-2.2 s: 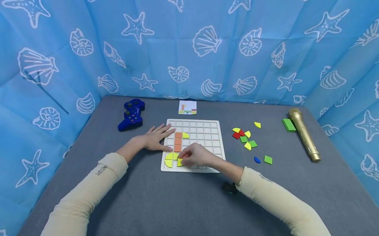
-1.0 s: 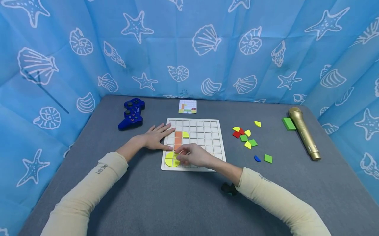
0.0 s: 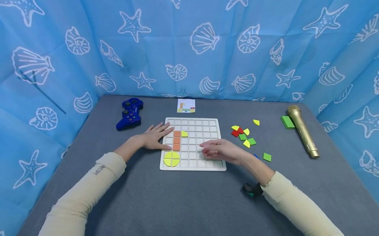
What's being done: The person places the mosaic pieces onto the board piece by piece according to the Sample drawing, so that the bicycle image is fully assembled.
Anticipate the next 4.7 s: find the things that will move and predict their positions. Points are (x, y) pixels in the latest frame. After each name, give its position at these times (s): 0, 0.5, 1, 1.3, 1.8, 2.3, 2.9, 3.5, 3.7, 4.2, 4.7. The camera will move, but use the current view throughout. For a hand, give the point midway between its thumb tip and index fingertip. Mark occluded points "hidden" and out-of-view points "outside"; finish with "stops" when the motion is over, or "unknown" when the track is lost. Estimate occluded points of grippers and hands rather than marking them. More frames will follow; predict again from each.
green square piece: (267, 157) (267, 157) (267, 157) (267, 157) (268, 158) (270, 157) (262, 150) (229, 150) (218, 151) (196, 153) (186, 154)
right hand: (206, 147) (239, 140) (264, 141) (268, 145) (269, 152) (269, 155) (264, 147) (232, 148) (222, 150) (200, 152) (190, 153)

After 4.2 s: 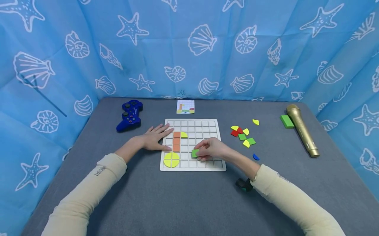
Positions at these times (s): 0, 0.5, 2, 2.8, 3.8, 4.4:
green square piece: (195, 153) (186, 155) stops
right hand: (199, 153) (189, 154) (199, 146) (244, 131) (253, 134) (255, 141)

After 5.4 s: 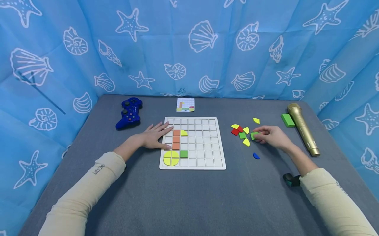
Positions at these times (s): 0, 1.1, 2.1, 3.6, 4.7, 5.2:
green square piece: (255, 136) (213, 146) (193, 153) stops
right hand: (257, 134) (217, 145) (196, 153) (232, 129) (245, 133) (244, 134)

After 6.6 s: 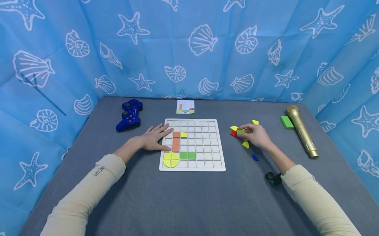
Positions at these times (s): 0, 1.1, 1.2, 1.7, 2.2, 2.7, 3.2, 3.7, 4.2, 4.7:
green square piece: (241, 132) (210, 149) (208, 150) (201, 154) stops
right hand: (242, 133) (214, 147) (212, 149) (206, 154) (206, 154) (206, 150) (227, 136) (250, 138) (257, 152) (256, 155)

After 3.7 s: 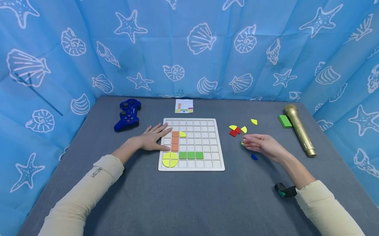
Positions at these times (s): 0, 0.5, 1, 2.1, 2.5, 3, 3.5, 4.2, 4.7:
blue semicircle piece: (254, 157) (254, 157) (254, 155) (227, 153) (212, 158) (197, 161) (192, 162) stops
right hand: (249, 137) (256, 151) (255, 154) (230, 154) (216, 159) (202, 162) (196, 163) stops

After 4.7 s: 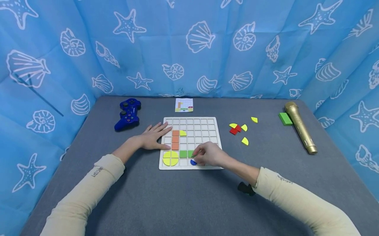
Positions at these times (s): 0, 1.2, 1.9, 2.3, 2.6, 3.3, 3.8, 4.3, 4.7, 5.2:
yellow quarter-circle piece: (245, 141) (245, 141) (245, 141) (245, 141) (245, 141) (245, 141) (245, 141) (245, 140) (244, 137) (230, 138)
right hand: (197, 159) (196, 156) (199, 152) (208, 142) (220, 130) (247, 123) (248, 133) (246, 139) (244, 137) (234, 138)

